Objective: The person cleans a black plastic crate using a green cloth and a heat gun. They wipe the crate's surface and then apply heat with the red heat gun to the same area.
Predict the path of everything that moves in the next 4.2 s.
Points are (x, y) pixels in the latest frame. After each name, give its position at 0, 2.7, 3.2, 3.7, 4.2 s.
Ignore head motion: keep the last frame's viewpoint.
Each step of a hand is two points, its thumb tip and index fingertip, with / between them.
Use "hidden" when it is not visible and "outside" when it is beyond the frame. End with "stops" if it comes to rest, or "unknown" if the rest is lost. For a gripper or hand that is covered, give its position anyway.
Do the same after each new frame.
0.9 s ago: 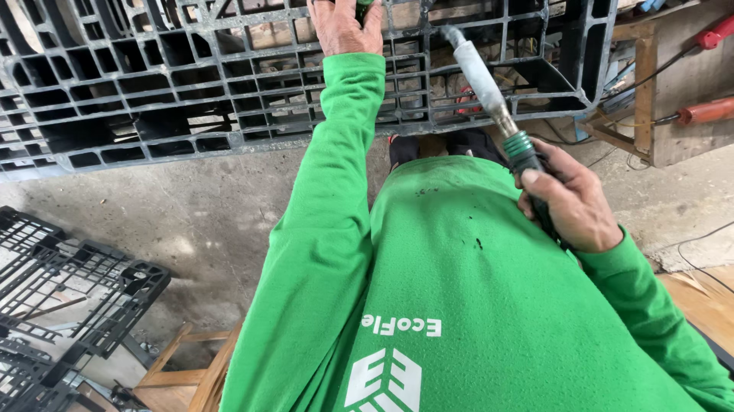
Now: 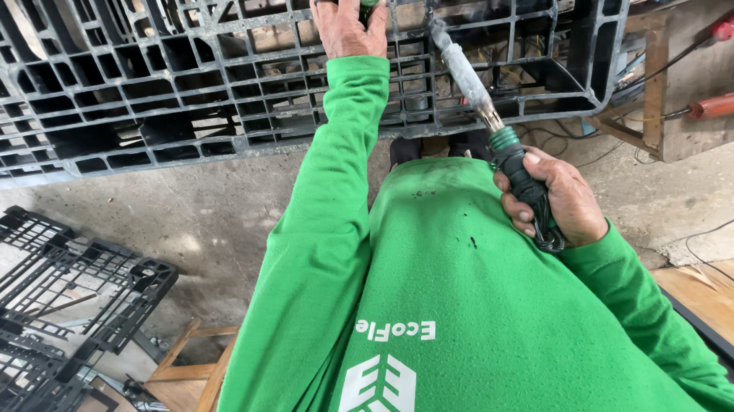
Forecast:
soldering-iron-style heat tool with green and black handle: (497, 128) (500, 121) (497, 127) (495, 127) (580, 93)
green cloth: (368, 8) hidden hidden (364, 15) (425, 25)
right hand: (534, 157)/(504, 152) (519, 176)/(526, 119) (534, 155)/(506, 142) (525, 159)/(503, 133) (612, 136)/(590, 99)

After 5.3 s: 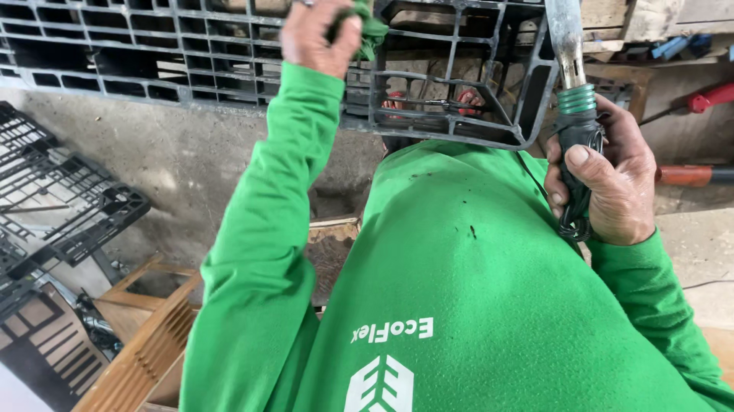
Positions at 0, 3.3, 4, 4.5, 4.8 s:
soldering-iron-style heat tool with green and black handle: (575, 89) (487, 94) (519, 141) (489, 172) (478, 190)
large black plastic lattice crate (pallet): (229, 51) outside stops
left hand: (353, 18)/(351, 4) outside (422, 13)/outside (416, 75)/(431, 28) (420, 86)/(436, 34)
right hand: (574, 150)/(581, 101) (477, 153)/(490, 115) (505, 190)/(526, 155) (467, 222)/(499, 185) (449, 243)/(492, 204)

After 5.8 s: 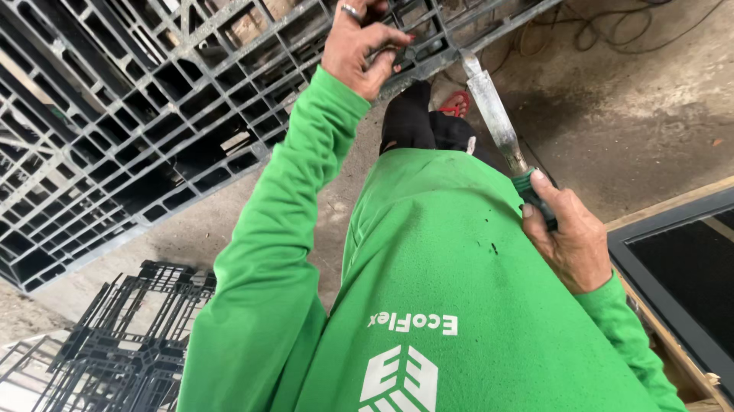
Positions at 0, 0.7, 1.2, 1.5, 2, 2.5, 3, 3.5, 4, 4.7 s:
soldering-iron-style heat tool with green and black handle: (517, 164) (482, 148) (464, 154) (467, 152) (481, 144) (502, 138) (512, 137) (503, 140) (494, 147) (478, 124)
left hand: (387, 50)/(402, 35) (431, 32)/(427, 2) (442, 35)/outside (439, 35)/outside (440, 27)/outside (444, 32)/outside (441, 33)/outside (439, 38)/outside (438, 39)/outside (441, 38)/outside
right hand: (526, 207)/(538, 170) (474, 189)/(503, 155) (449, 188)/(470, 169) (452, 190)/(481, 168) (469, 181)/(500, 154) (500, 177)/(528, 139) (507, 171)/(536, 134) (501, 176)/(517, 151) (490, 178)/(513, 155) (467, 151)/(492, 128)

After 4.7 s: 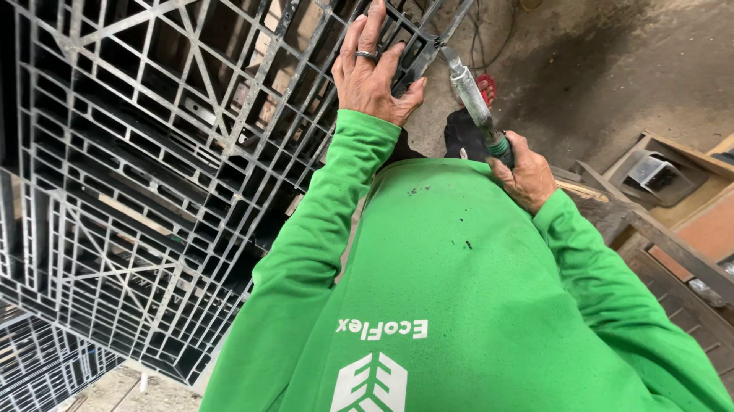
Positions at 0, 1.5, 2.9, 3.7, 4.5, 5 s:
soldering-iron-style heat tool with green and black handle: (489, 132) (545, 153) (441, 116) (441, 123) (421, 117) (431, 119)
left hand: (417, 82)/(399, 50) (420, 75)/(396, 45) (385, 49)/(359, 12) (378, 52)/(354, 9) (365, 57)/(346, 12) (367, 60)/(347, 13)
right hand: (488, 160)/(505, 130) (535, 202)/(539, 176) (446, 160)/(460, 118) (451, 163)/(457, 125) (429, 161)/(437, 124) (438, 160)/(448, 123)

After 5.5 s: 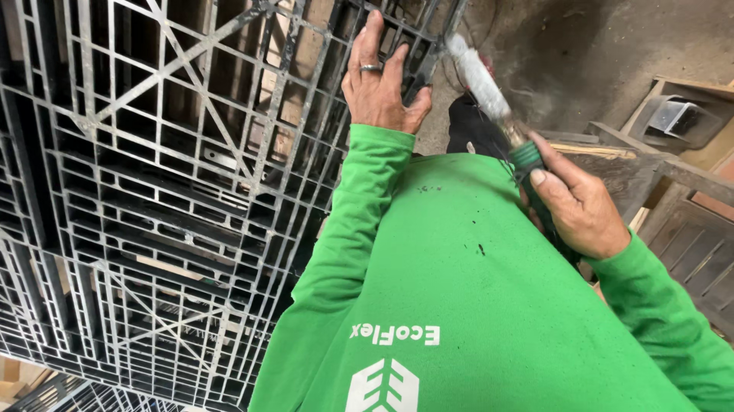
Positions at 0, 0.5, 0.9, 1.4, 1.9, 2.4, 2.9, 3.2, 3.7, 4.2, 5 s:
soldering-iron-style heat tool with green and black handle: (516, 140) (520, 129) (506, 137) (528, 108) (530, 85) (540, 70) (524, 91) (512, 101) (470, 136) (450, 121) (541, 74)
left hand: (422, 89)/(403, 52) (419, 86)/(402, 50) (417, 82)/(402, 49) (415, 81)/(399, 47) (411, 81)/(397, 48) (413, 84)/(398, 48) (407, 81)/(392, 48) (400, 78)/(383, 43) unknown
right hand: (539, 180)/(531, 139) (546, 168)/(534, 128) (533, 171)/(520, 133) (539, 170)/(546, 102) (580, 148)/(556, 93) (603, 125)/(567, 81) (567, 156)/(555, 100) (536, 139)/(525, 106) (501, 173)/(485, 141) (480, 156)/(462, 127) (564, 118)/(546, 82)

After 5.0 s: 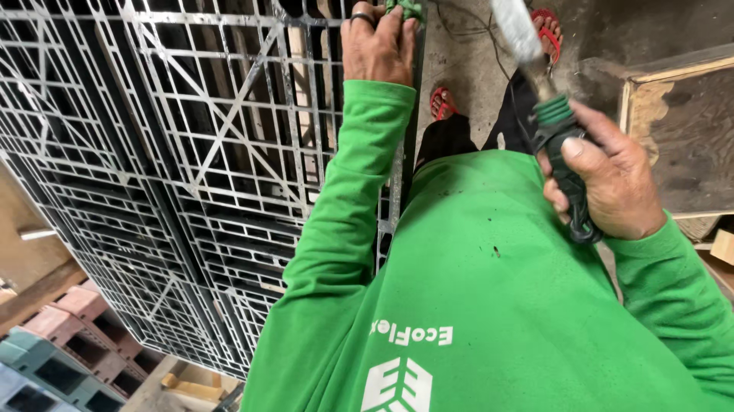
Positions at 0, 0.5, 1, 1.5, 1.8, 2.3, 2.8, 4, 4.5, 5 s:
soldering-iron-style heat tool with green and black handle: (547, 97) (533, 125) (524, 118) (522, 68) (515, 61) (515, 71) (515, 56) (519, 119) (514, 113) (505, 118)
green cloth: (404, 9) (377, 22) (398, 29) (411, 24) (409, 26) (326, 32) (339, 46) (364, 38) (359, 37) (357, 34)
left hand: (408, 24)/(393, 15) (350, 3)/outside (397, 44)/(397, 30) (394, 29)/(393, 21) (395, 29)/(393, 24) (307, 10)/(310, 6) (350, 58)/(343, 49) (372, 53)/(365, 41) (370, 51)/(362, 40) (366, 49)/(359, 38)
right hand: (567, 148)/(554, 105) (548, 178)/(557, 122) (554, 166)/(540, 111) (591, 100)/(546, 64) (590, 89)/(537, 56) (577, 124)/(537, 69) (585, 92)/(542, 51) (539, 164)/(532, 123) (535, 163)/(529, 122) (524, 163)/(518, 124)

